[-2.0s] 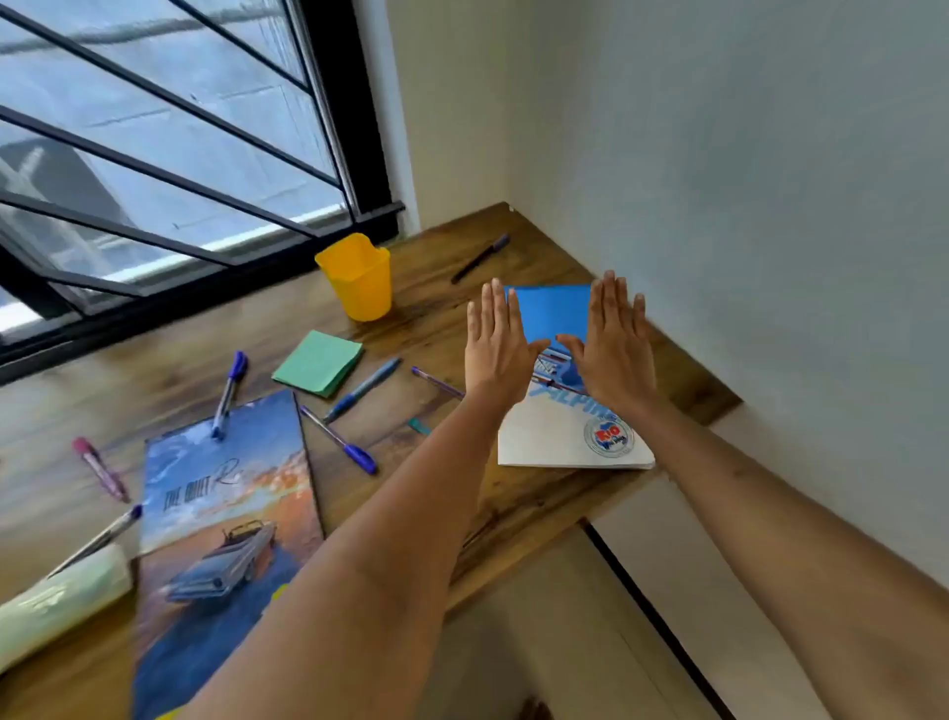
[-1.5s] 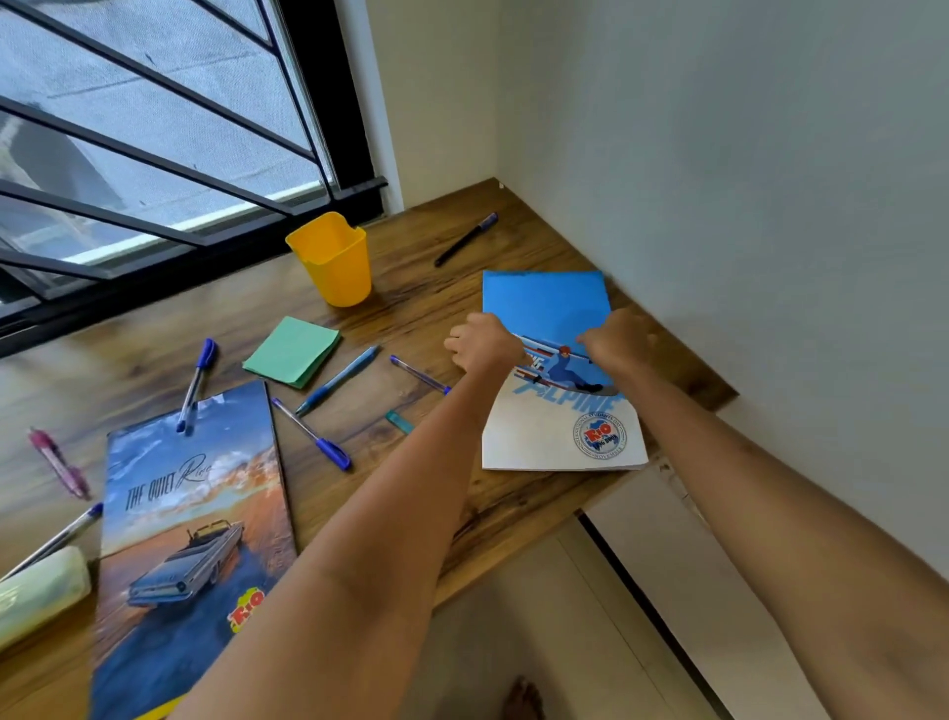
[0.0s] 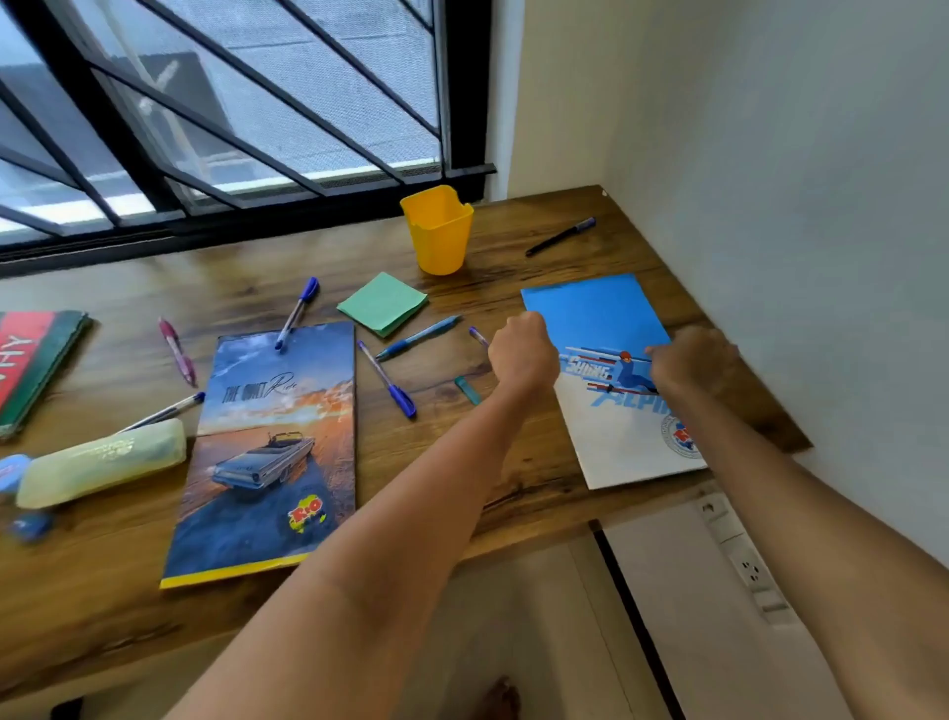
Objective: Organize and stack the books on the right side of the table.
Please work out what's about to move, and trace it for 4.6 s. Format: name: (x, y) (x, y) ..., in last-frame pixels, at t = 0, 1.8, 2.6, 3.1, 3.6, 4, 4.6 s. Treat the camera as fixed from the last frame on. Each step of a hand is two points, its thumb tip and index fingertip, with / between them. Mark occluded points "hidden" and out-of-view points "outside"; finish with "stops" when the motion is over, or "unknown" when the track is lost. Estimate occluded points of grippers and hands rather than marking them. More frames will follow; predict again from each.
blue and white Alpine notebook: (614, 379) (579, 409) (579, 409) hidden hidden hidden hidden
notebook with car cover: (270, 445) (302, 391) (622, 355) (627, 384) (625, 384) (625, 382) (579, 286)
left hand: (545, 342)/(535, 334) (135, 395)/(136, 402) (530, 335)/(514, 343) (543, 361)/(544, 368) (535, 358)/(543, 368) (541, 365)/(540, 364) (340, 295)/(340, 302)
right hand: (650, 348)/(674, 351) (340, 404)/(338, 407) (660, 326)/(675, 315) (665, 353)/(694, 348) (664, 352)/(701, 348) (686, 354)/(713, 352) (407, 287)/(416, 288)

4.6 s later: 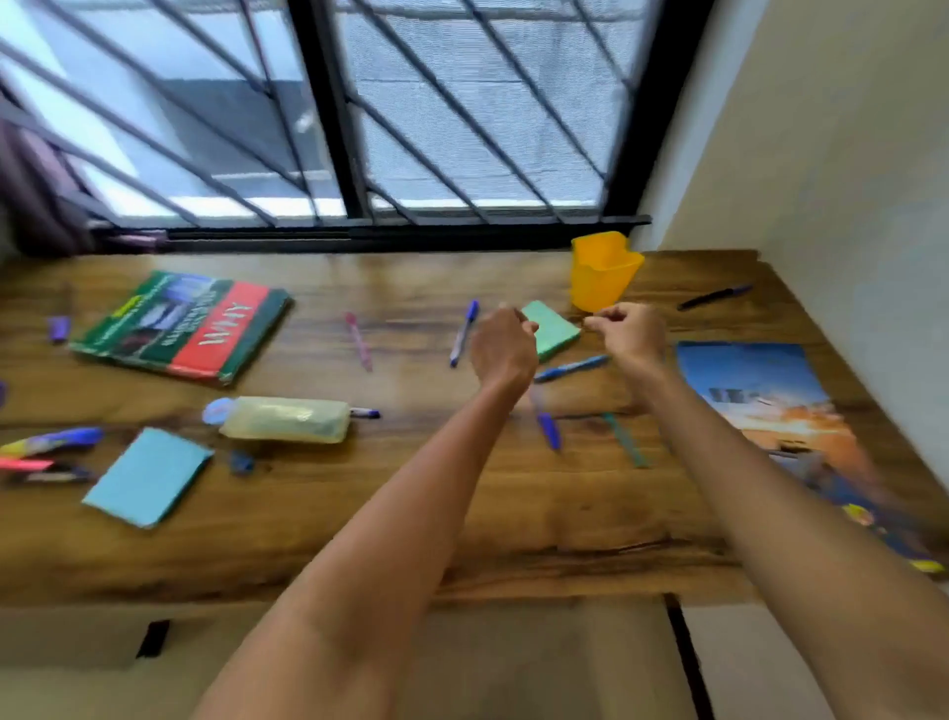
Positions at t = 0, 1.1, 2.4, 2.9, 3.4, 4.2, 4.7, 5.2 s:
notebook with car cover: (783, 430) (783, 430) (783, 430) (783, 430) (783, 430) (801, 378) (819, 395) outside
green and red Book of Why: (185, 327) (268, 332) (761, 436) (770, 443) (778, 452) (792, 454) (810, 468) (880, 413)
left hand: (528, 318)/(522, 324) (178, 349)/(182, 358) (736, 478)/(723, 456) (750, 482)/(731, 458) (759, 494)/(740, 463) (762, 491)/(730, 464) (796, 477)/(750, 474) (815, 448)/(810, 413)
right hand: (583, 321)/(589, 323) (252, 313)/(293, 310) (868, 461)/(885, 475) (881, 461)/(892, 470) (878, 469)/(891, 478) (888, 502)/(895, 489) (877, 479)/(879, 496) outside

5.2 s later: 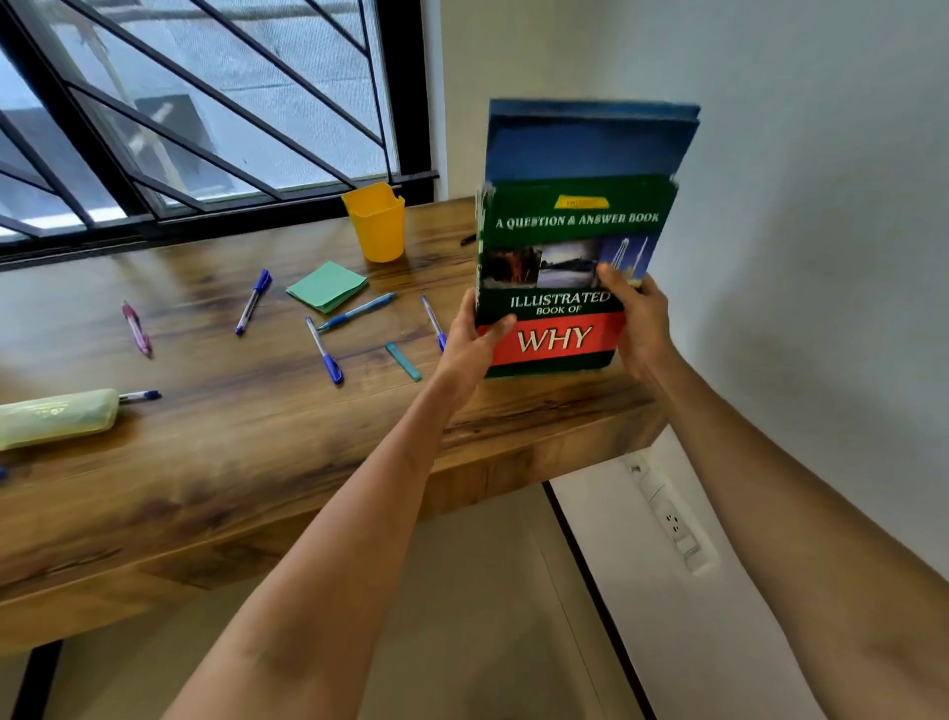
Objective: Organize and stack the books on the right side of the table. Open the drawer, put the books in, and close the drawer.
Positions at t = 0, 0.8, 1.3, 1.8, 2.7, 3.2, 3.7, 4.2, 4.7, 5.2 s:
notebook with car cover: (587, 144) (506, 265) (505, 272) (505, 272) (505, 272) (505, 272) (505, 272) (505, 272) (507, 274) (510, 280)
green and red Book of Why: (564, 282) (542, 342) stops
wooden drawer: (474, 480) (474, 480) (474, 480) (474, 480) (444, 516) (457, 587) (474, 681) outside stops
left hand: (513, 319)/(503, 292) (523, 348)/(496, 359) (476, 336)/(457, 371) (397, 511)/(421, 526) (331, 571)/(375, 544) (426, 586)/(393, 541) (481, 674)/(443, 639) (553, 672)/(518, 634) (512, 387)/(492, 390) (496, 372)/(494, 378)
right hand: (595, 274)/(604, 277) (563, 330)/(584, 335) (564, 303)/(584, 327) (533, 475)/(514, 494) (556, 491)/(513, 493) (500, 554)/(518, 499) (521, 591)/(555, 620) (565, 529)/(575, 556) (607, 372)/(604, 373) (596, 354)/(599, 359)

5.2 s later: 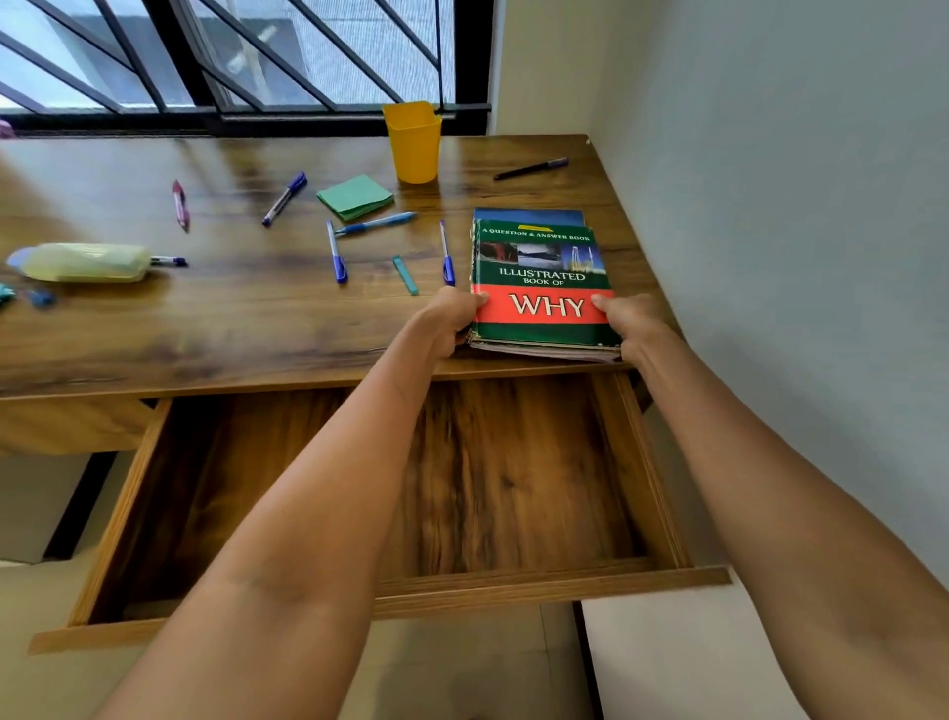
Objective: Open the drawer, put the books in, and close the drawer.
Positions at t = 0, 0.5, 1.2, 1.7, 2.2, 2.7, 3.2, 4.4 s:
notebook with car cover: (529, 217) hidden hidden hidden (259, 398) (230, 415) hidden hidden
green and red Book of Why: (543, 284) (514, 320) (391, 530) (294, 517) (262, 497) (227, 510) (227, 510) hidden
wooden drawer: (408, 601) (408, 601) (408, 601) (408, 601) (408, 601) (408, 601) (415, 610) (412, 403)
left hand: (485, 294)/(484, 302) (439, 331)/(446, 335) (293, 516)/(309, 525) (230, 534)/(233, 537) (206, 526)/(205, 529) (278, 543)/(268, 535) (279, 634)/(304, 550) (306, 357)/(315, 351)
right hand: (590, 296)/(594, 305) (560, 328)/(571, 337) (498, 511)/(501, 515) (376, 508)/(367, 505) (317, 494)/(342, 476) (326, 488)/(346, 479) (361, 659)/(367, 599) (420, 385)/(419, 362)

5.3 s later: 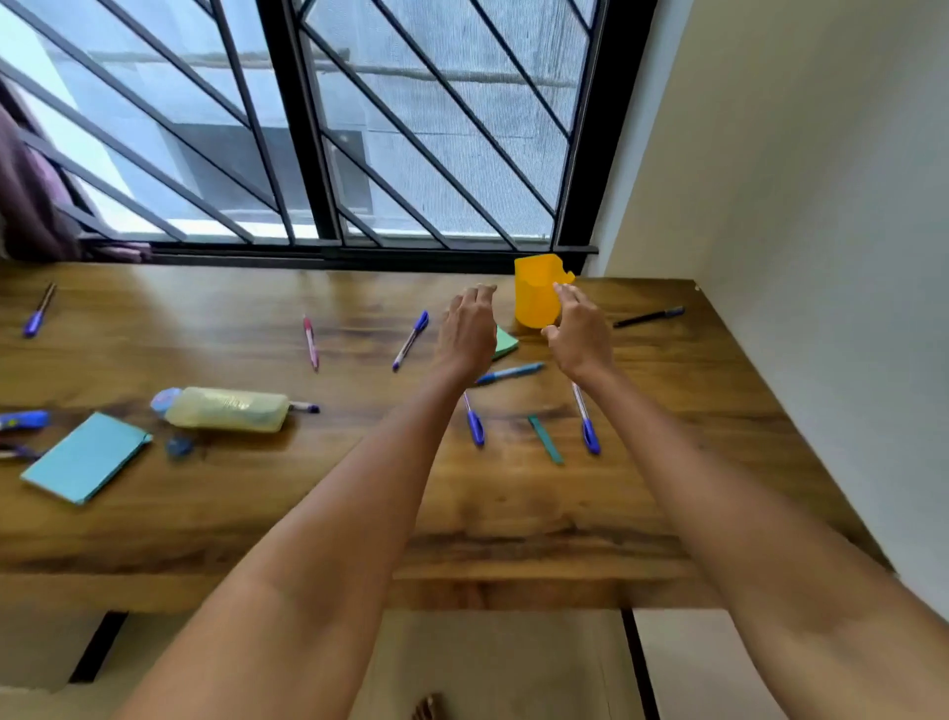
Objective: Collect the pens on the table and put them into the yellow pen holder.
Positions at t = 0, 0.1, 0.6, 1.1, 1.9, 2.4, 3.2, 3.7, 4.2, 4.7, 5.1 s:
yellow pen holder: (538, 291) (538, 291) (524, 277) (416, 347) (359, 372) stops
clear ballpoint pen with blue cap: (472, 416) (472, 416) (472, 416) (472, 416) (472, 416) (481, 436) (382, 269) (350, 336) (351, 358) stops
short teal pen: (546, 438) (546, 438) (546, 438) (546, 438) (545, 439) (545, 439) (453, 321) (377, 356) (379, 365) stops
light blue pen: (509, 373) (509, 373) (509, 373) (509, 373) (509, 373) (509, 373) (509, 373) (509, 373) (509, 373) (527, 364) (440, 273)
clear ballpoint pen with blue cap: (586, 420) (586, 420) (586, 420) (586, 420) (586, 420) (586, 420) (586, 420) (586, 420) (576, 420) (565, 419) (497, 310)
left hand: (480, 315)/(487, 280) (487, 297)/(490, 265) (496, 261)/(488, 245) (382, 325)/(385, 322) (379, 332)/(371, 318) (477, 402)/(461, 380) (397, 294)/(387, 295) (357, 342)/(339, 341) (499, 360)/(492, 351) (508, 377)/(506, 365) (451, 301)/(432, 289)
right hand: (549, 326)/(562, 280) (544, 310)/(552, 266) (532, 285)/(532, 292) (445, 351)/(436, 350) (444, 339)/(425, 332) (511, 415)/(544, 392) (449, 328)/(456, 320) (374, 349)/(379, 343) (555, 360)/(554, 361) (563, 375)/(565, 380) (496, 294)/(496, 294)

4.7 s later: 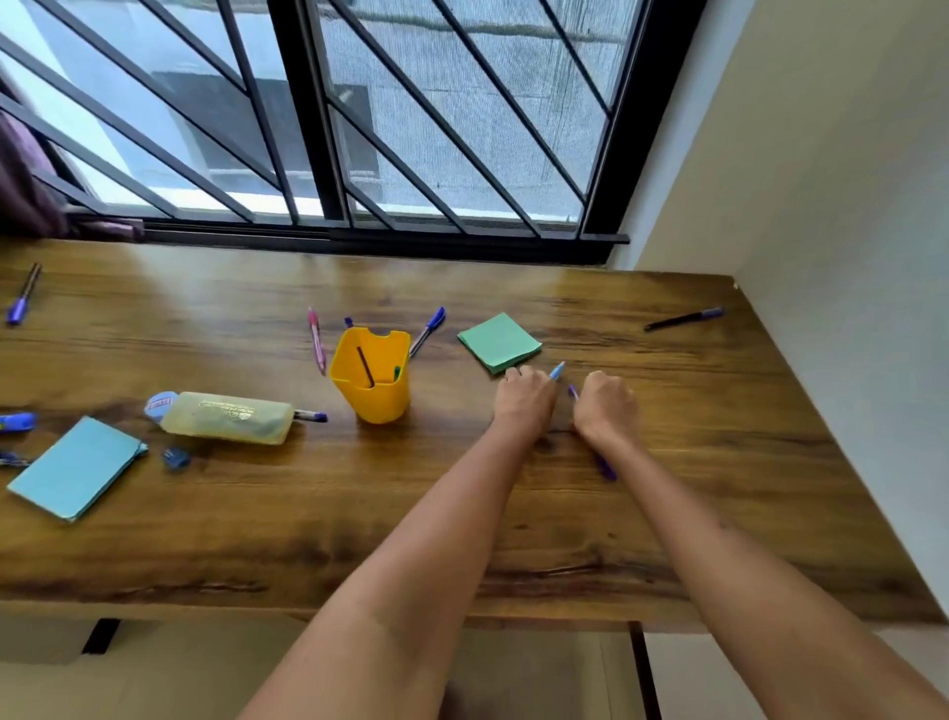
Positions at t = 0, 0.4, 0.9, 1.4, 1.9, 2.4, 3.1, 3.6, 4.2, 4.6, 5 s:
light blue pen: (553, 374) (457, 279) (378, 335) (327, 372) (327, 372) (327, 372) (327, 372) (327, 372) (327, 372) (327, 372) hidden
clear ballpoint pen with blue cap: (592, 435) (523, 317) (381, 346) (369, 354) (369, 354) (369, 354) (369, 354) (369, 354) (369, 354) (369, 354) hidden
pink pen: (317, 340) (317, 340) (317, 340) (317, 340) (320, 343) (324, 253) (341, 359) (341, 359) (341, 359) (341, 359) hidden
ballpoint pen with thick blue cap: (426, 333) (423, 334) (420, 336) (418, 337) (424, 338) (398, 241) (375, 348) (375, 348) (375, 348) (375, 348) hidden
clear ballpoint pen with blue ends: (310, 416) (310, 416) (310, 416) (310, 416) (310, 416) (310, 416) (310, 416) (319, 418) (300, 281) (374, 340) hidden
left hand: (531, 388)/(529, 372) (474, 307)/(452, 291) (353, 339)/(343, 333) (308, 313)/(303, 318) (324, 331)/(311, 331) (341, 271)/(333, 258) (292, 311)/(292, 323) (299, 398)/(309, 395) (311, 240)/(321, 234) (379, 333)/(378, 318) (390, 346)/(394, 335)
right hand: (593, 389)/(593, 392) (524, 299)/(524, 299) (379, 334)/(383, 331) (413, 313)/(416, 318) (423, 325)/(441, 315) (396, 239)/(421, 189) (341, 281)/(343, 272) (318, 359)/(309, 371) (399, 272)/(393, 276) (566, 288)/(556, 284) (648, 338)/(627, 312)

